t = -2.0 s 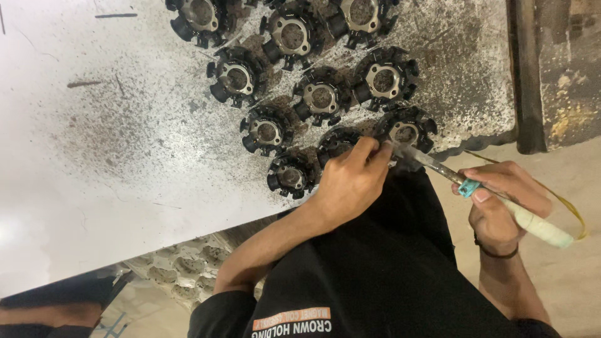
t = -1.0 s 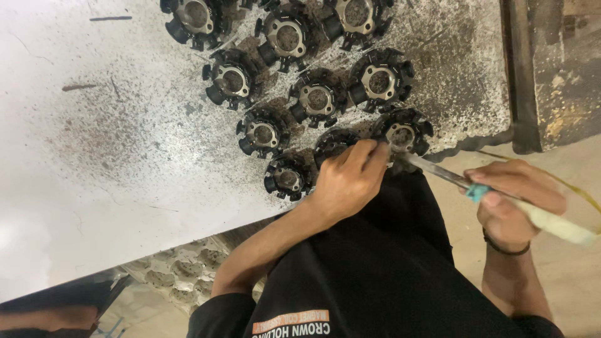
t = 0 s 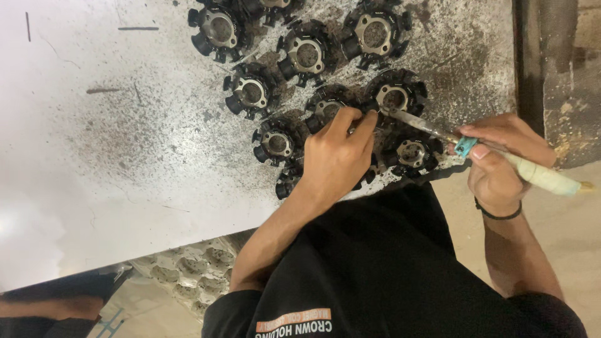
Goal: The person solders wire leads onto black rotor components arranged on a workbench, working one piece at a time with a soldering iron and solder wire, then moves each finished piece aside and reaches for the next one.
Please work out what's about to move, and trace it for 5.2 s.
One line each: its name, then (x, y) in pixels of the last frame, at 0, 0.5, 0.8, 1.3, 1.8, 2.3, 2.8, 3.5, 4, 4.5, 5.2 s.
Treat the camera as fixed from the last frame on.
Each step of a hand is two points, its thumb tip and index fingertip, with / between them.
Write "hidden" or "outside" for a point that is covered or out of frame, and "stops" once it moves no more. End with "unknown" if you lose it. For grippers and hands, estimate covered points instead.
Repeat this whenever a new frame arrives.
cream soldering iron with teal collar and yellow cord: (478, 152) (485, 130) (487, 131) (490, 133) (495, 131) (468, 66) (462, 67) (463, 64) (469, 62) (493, 51) outside
thin silver solder wire: (378, 113) (380, 108) (380, 107) (381, 107) (381, 103) (351, 15) (359, 34) (358, 36) (360, 36) (356, 31) outside
left hand: (368, 129)/(374, 114) (368, 130)/(376, 111) (372, 120)/(378, 108) (370, 122)/(377, 108) (375, 115)/(378, 104) (321, 27)/outside (349, 47)/(354, 37) (349, 45)/(354, 37) (351, 46)/(356, 35) (353, 35)/(351, 33) outside
right hand: (478, 146)/(469, 130) (491, 127)/(471, 121) (492, 129)/(472, 120) (496, 131)/(476, 121) (503, 127)/(485, 117) (473, 56)/(456, 42) (468, 61)/(452, 46) (470, 57)/(453, 45) (478, 53)/(461, 41) (500, 43)/(482, 29) outside

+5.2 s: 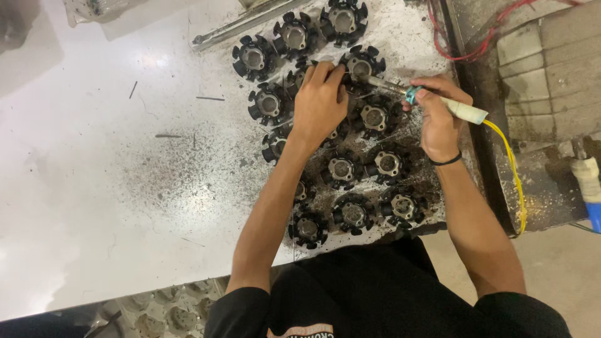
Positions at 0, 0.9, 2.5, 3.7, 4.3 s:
cream soldering iron with teal collar and yellow cord: (423, 98) (422, 92) (404, 39) (393, 52) (395, 53)
thin silver solder wire: (347, 71) (347, 75) hidden (282, 151) (289, 153)
right hand: (423, 91)/(415, 86) (426, 85)/(417, 80) (401, 31)/(399, 19) (392, 46)/(388, 39) (394, 47)/(389, 40)

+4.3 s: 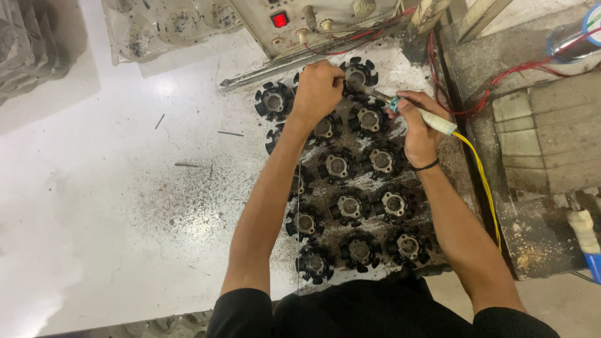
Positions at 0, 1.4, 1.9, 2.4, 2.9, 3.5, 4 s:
cream soldering iron with teal collar and yellow cord: (403, 107) (580, 298) (567, 234) (558, 235) stops
blue-handled soldering iron with green cord: (580, 222) (580, 222) (580, 222) (595, 245) (467, 267) (488, 295) (482, 325)
thin silver solder wire: (300, 188) (367, 231) (395, 273) (418, 284) (461, 286) (422, 265) (402, 259)
left hand: (340, 77)/(345, 73) (362, 222)/(372, 217) (396, 276)/(394, 270) (413, 283)/(423, 280) (463, 290)/(473, 283) (407, 270)/(421, 263) (390, 264)/(397, 255)
right hand: (401, 101)/(397, 94) (586, 292)/(578, 275) (534, 244)/(543, 229) (580, 257)/outside (463, 285)/(482, 280) (504, 312)/(487, 279) (478, 331)/(483, 313)

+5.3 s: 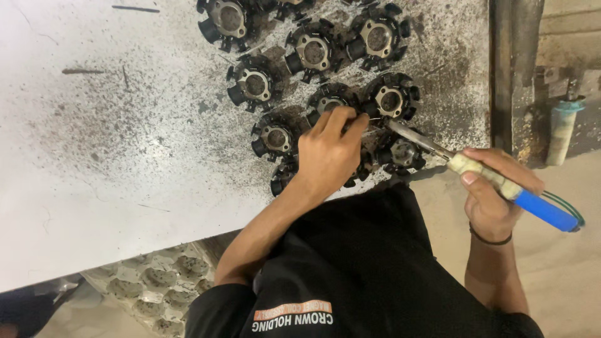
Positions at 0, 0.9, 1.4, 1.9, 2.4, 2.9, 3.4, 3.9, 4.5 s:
blue-handled soldering iron with green cord: (471, 169) (479, 125) (469, 97) (482, 68) (465, 16) outside outside outside outside
thin silver solder wire: (375, 118) (371, 73) (373, 62) (369, 19) (282, 175) (284, 172) (286, 153) (289, 136) (291, 129)
left hand: (352, 132)/(365, 117) (339, 81)/(358, 57) (352, 73)/(364, 60) (336, 42)/(352, 29) outside outside unknown
right hand: (471, 179)/(473, 158) (484, 132)/(491, 112) (465, 101)/(470, 77) (483, 62)/(482, 45) (467, 25)/(473, 0) outside outside outside outside

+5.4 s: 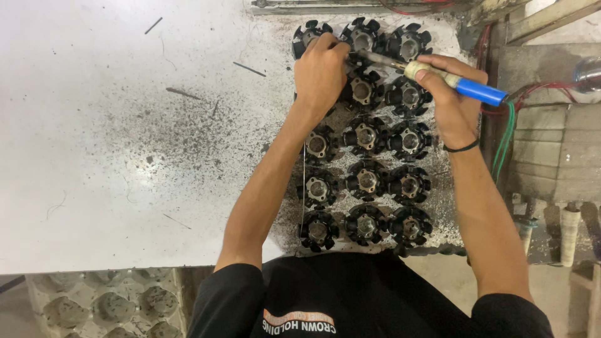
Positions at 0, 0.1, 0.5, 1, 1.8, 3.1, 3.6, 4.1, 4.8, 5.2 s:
blue-handled soldering iron with green cord: (424, 72) (423, 69) (430, 46) (423, 127) (429, 112) (432, 206) (423, 240) (433, 238) (418, 294) (419, 292)
thin silver solder wire: (304, 178) (305, 177) (310, 170) (350, 95) (352, 97) (341, 155) (358, 194) (347, 191) (357, 237) (358, 238)
left hand: (337, 59)/(346, 50) (339, 58)/(347, 51) (340, 50)/(342, 45) (334, 104)/(343, 93) (339, 102)/(343, 94) (329, 168)/(338, 158) (343, 202)/(353, 190) (336, 200)/(344, 190) (341, 245)/(352, 234) (338, 245)/(348, 233)
right hand: (421, 73)/(420, 60) (418, 69)/(417, 55) (425, 41)/(425, 34) (420, 128)/(422, 112) (427, 112)/(428, 100) (431, 204)/(431, 189) (422, 242)/(425, 225) (431, 240)/(432, 226) (413, 294)/(416, 278) (417, 294)/(422, 280)

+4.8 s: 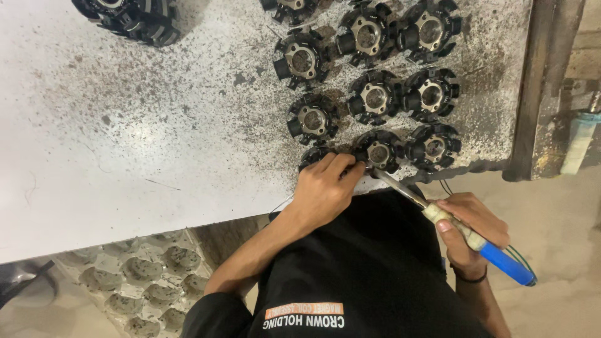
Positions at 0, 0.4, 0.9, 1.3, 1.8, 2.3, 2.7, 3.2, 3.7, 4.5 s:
blue-handled soldering iron with green cord: (443, 219) (445, 217) (399, 228) (394, 225) (417, 200) (402, 173) (393, 171) (409, 141) (390, 111) (401, 62)
thin silver solder wire: (368, 167) (369, 168) (317, 180) (318, 185) (292, 191) (309, 134) (312, 135) (278, 132) (303, 75) (256, 19)
left hand: (350, 178)/(361, 164) (347, 179)/(357, 164) (300, 188)/(309, 175) (305, 195)/(311, 182) (285, 191)/(285, 182) (292, 147)/(298, 131) (299, 150)/(304, 134) (267, 140)/(270, 127) (284, 91)/(293, 75) (223, 36)/(235, 22)
right hand: (437, 219)/(441, 201) (443, 219)/(448, 203) (397, 229)/(398, 210) (387, 225)/(387, 206) (415, 203)/(414, 184) (400, 177)/(405, 163) (385, 172)/(391, 154) (410, 139)/(414, 126) (389, 110)/(392, 95) (402, 58)/(407, 41)

